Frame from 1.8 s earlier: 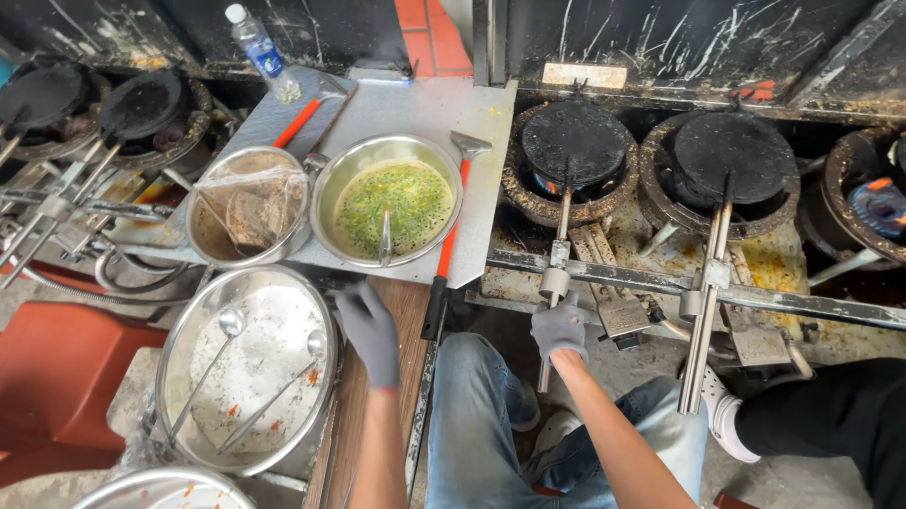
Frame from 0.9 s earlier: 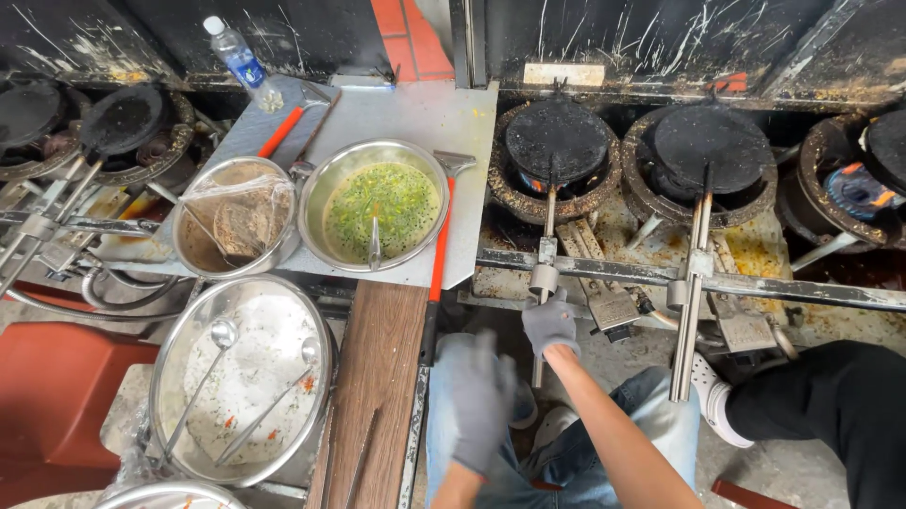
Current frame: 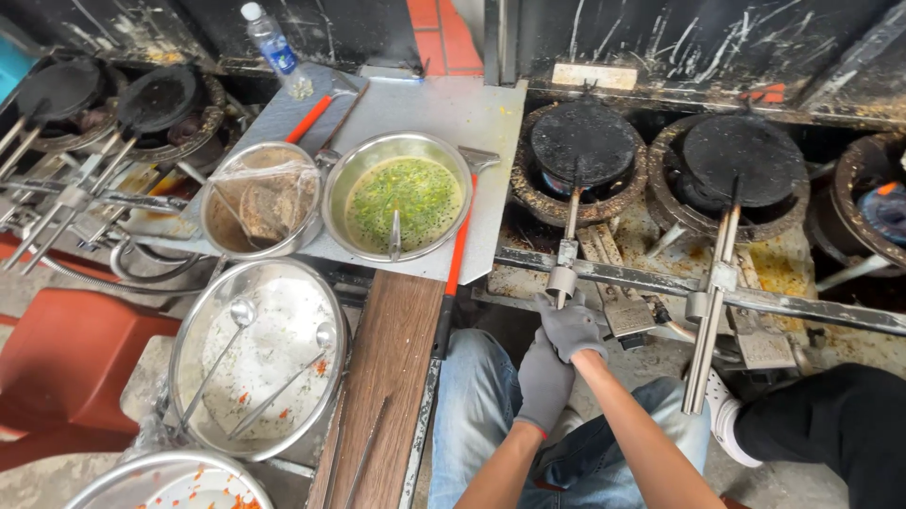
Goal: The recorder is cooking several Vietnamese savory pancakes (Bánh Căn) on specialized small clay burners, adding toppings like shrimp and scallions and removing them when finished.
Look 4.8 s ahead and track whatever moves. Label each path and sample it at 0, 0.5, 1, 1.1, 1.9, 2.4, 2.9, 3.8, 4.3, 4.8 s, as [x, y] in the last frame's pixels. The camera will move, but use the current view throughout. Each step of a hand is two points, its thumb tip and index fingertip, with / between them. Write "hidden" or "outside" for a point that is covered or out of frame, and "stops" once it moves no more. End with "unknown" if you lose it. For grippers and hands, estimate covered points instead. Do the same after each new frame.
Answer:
orange-handled metal scraper with black grip: [460, 247] [460, 247] [460, 247] [460, 247] [460, 247] [460, 247] [463, 246] [541, 184] [580, 146] [540, 184]
thin yellow pancake with orange topping: hidden hidden hidden hidden hidden hidden hidden [588, 117] [584, 102] [560, 93]
left hand: [568, 346]/[552, 336] [567, 347]/[556, 334] [571, 345]/[556, 331] [573, 343]/[561, 330] [579, 330]/[551, 307] [550, 407]/[540, 380] [465, 308]/[448, 292] [516, 252]/[510, 231] [555, 198]/[549, 190] [520, 251]/[533, 244]
right hand: [538, 298]/[575, 300] [548, 264]/[553, 283] [553, 265]/[552, 280] [553, 262]/[550, 279] [551, 288]/[556, 294] [551, 283]/[545, 294] [524, 380]/[543, 379] outside/[617, 29] outside/[618, 6] outside

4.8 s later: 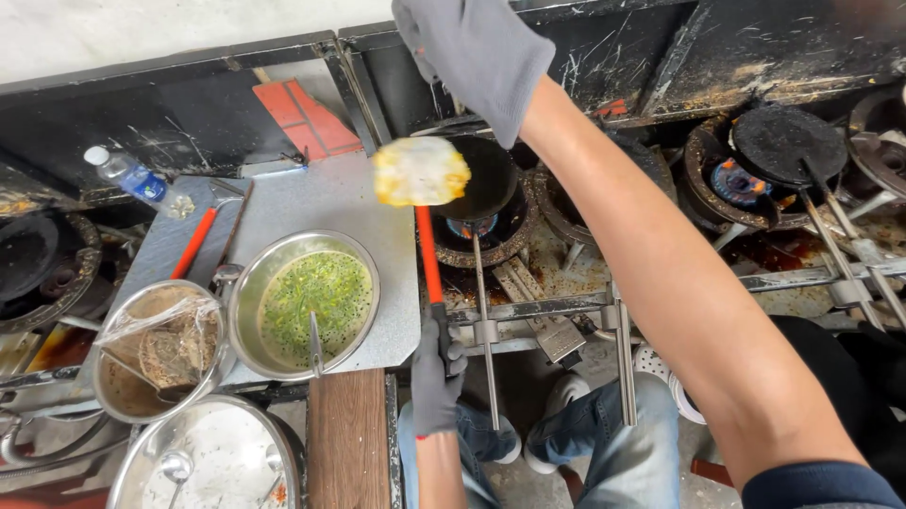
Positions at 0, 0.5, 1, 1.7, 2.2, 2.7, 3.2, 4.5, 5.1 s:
black cast-iron press lid with long steel handle: hidden [465, 146] [462, 153] [455, 165] [460, 175] [454, 184] [457, 179] hidden hidden
orange-handled metal scraper with black grip: [429, 262] [461, 254] [459, 252] [380, 285] stops
steel ladle for egg and scallion mixture: [314, 344] [314, 344] [314, 344] [320, 341] [268, 290] [263, 365] [242, 383] [434, 148] [421, 177]
thin yellow pancake with orange topping: [420, 171] [459, 196] [462, 187] stops
left hand: [435, 323]/[446, 310] [473, 336]/[453, 312] [464, 338]/[448, 313] [331, 361]/[313, 358] [278, 317]/[267, 300] [227, 386]/[244, 383] [192, 411]/[217, 401] [419, 156]/[418, 154] [425, 171]/[432, 171]
right hand: [408, 18]/[424, 25] [396, 38]/[406, 41] [392, 3]/[422, 65] [456, 186]/[499, 219] [473, 206]/[512, 235] [465, 199]/[495, 228] [469, 192]/[490, 227] [399, 33]/outside [406, 82]/[383, 44]

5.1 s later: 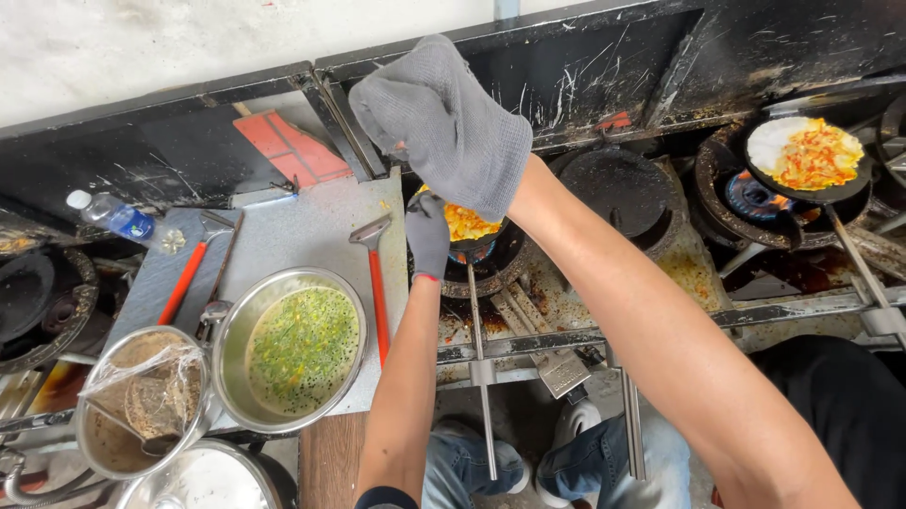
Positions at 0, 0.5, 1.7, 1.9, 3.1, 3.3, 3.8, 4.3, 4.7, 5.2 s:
steel ladle for egg and scallion mixture: [422, 201] [427, 212] [447, 222] [442, 234] [444, 179] [450, 188] [449, 235] [471, 239] [433, 268] [254, 420]
left hand: [425, 196]/[434, 195] [434, 211]/[441, 210] [450, 257]/[448, 240] [442, 284]/[446, 255] [435, 180]/[441, 179] [451, 200]/[452, 190] [458, 284]/[456, 259] [475, 271]/[472, 251] [412, 335]/[410, 310] [418, 477]/[433, 473]
right hand: [392, 128]/[363, 93] [392, 132]/[369, 117] [377, 102]/[417, 124] [373, 79]/[412, 115] [375, 63]/[346, 27] [367, 73]/[339, 33] [370, 81]/[382, 98] [381, 128]/[412, 151] [412, 277]/[451, 281] [493, 487]/[500, 484]

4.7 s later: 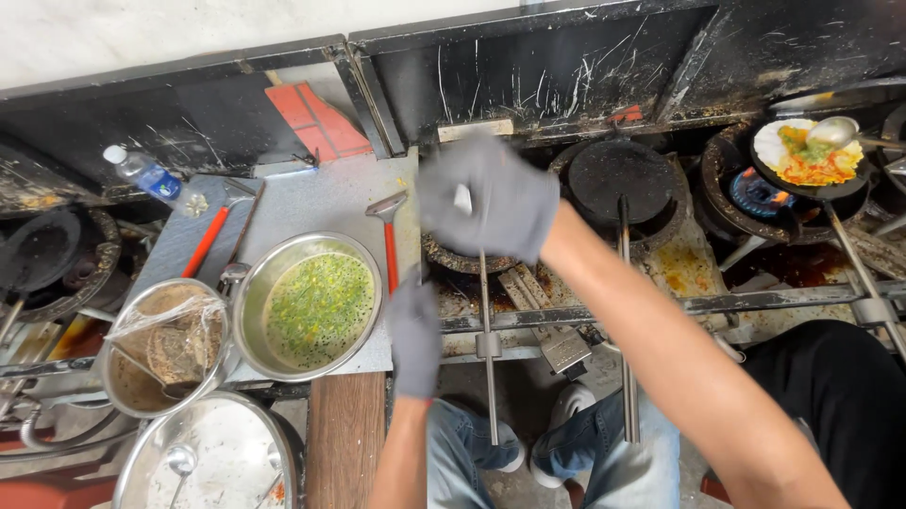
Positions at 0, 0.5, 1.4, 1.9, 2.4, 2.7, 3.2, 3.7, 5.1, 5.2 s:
black cast-iron press lid with long steel handle: [478, 177] [478, 205] [481, 215] [475, 205] stops
orange-handled metal scraper with black grip: [391, 266] [391, 266] [391, 266] [391, 266] [391, 266] [391, 266] [396, 294] [424, 339] [460, 357] [461, 357]
steel ladle for egg and scallion mixture: [442, 233] [273, 352] stops
left hand: [419, 293]/[418, 270] [420, 429]/[434, 429] [502, 422]/[506, 427] [498, 423]/[508, 431] [499, 427]/[506, 444] [498, 431]/[503, 443] [421, 375]/[390, 370] [431, 447]/[447, 441] [462, 457]/[443, 431] [464, 454]/[446, 427]
right hand: [427, 215]/[462, 225] [490, 443]/[496, 441] [512, 427]/[508, 398] [516, 401]/[496, 410] [508, 400]/[495, 408] [502, 404]/[494, 411] [501, 405]/[494, 409] [481, 420]/[498, 399] stops

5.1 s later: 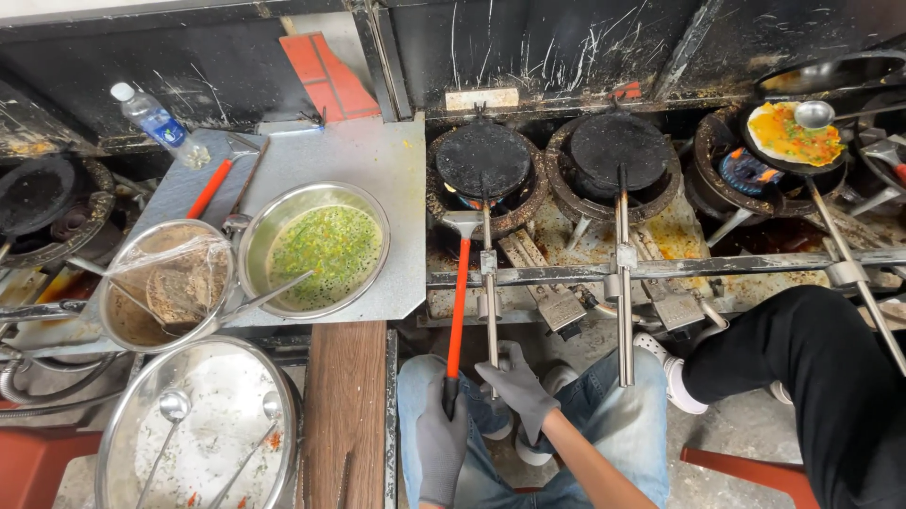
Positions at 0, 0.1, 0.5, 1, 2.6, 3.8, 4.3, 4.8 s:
black cast-iron press lid with long steel handle: [483, 164] [483, 164] [483, 158] [480, 143] hidden hidden hidden hidden
orange-handled metal scraper with black grip: [457, 314] [459, 314] [467, 297] [478, 257] [402, 252] stops
thin yellow pancake with orange topping: [487, 184] [487, 184] [487, 184] [487, 184] [487, 184] outside outside outside
long metal tongs: [344, 482] [344, 482] [344, 482] hidden hidden outside outside outside
left hand: [459, 396]/[442, 373] [462, 394]/[444, 369] [470, 381]/[453, 353] [481, 332]/[471, 309] unknown
right hand: [480, 365]/[494, 351] [479, 364]/[494, 351] [468, 367]/[481, 360] [467, 336]/[478, 341] [518, 85]/[533, 100] [481, 361]/[492, 353] unknown

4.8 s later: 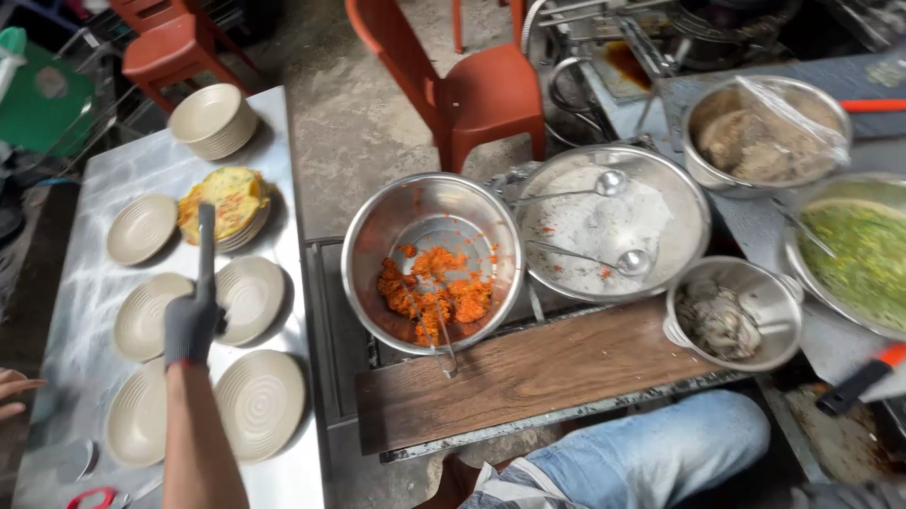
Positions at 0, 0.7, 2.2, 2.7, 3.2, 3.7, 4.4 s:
long metal tongs: [207, 254] [560, 349] stops
long steel batter ladle: [587, 257] [587, 257] [548, 285] [520, 283] [516, 280] [519, 274] outside
left hand: [206, 282]/[211, 310] [523, 290]/[529, 275] [533, 301]/[537, 293] [496, 289]/[502, 289] [483, 281]/[495, 282] [477, 276]/[490, 276] outside
right hand: [833, 480]/[849, 489] [786, 466]/[796, 492] [785, 467]/[794, 484] [783, 464]/[790, 482] [776, 467]/[789, 482] [768, 482]/[782, 485] outside

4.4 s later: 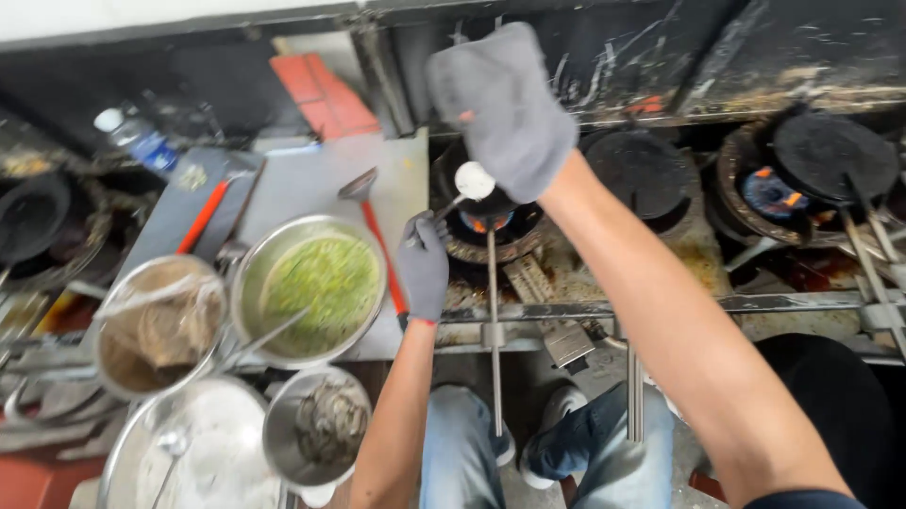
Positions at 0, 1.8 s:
long steel batter ladle: [453, 202] outside
left hand: [423, 220]/[434, 214] outside

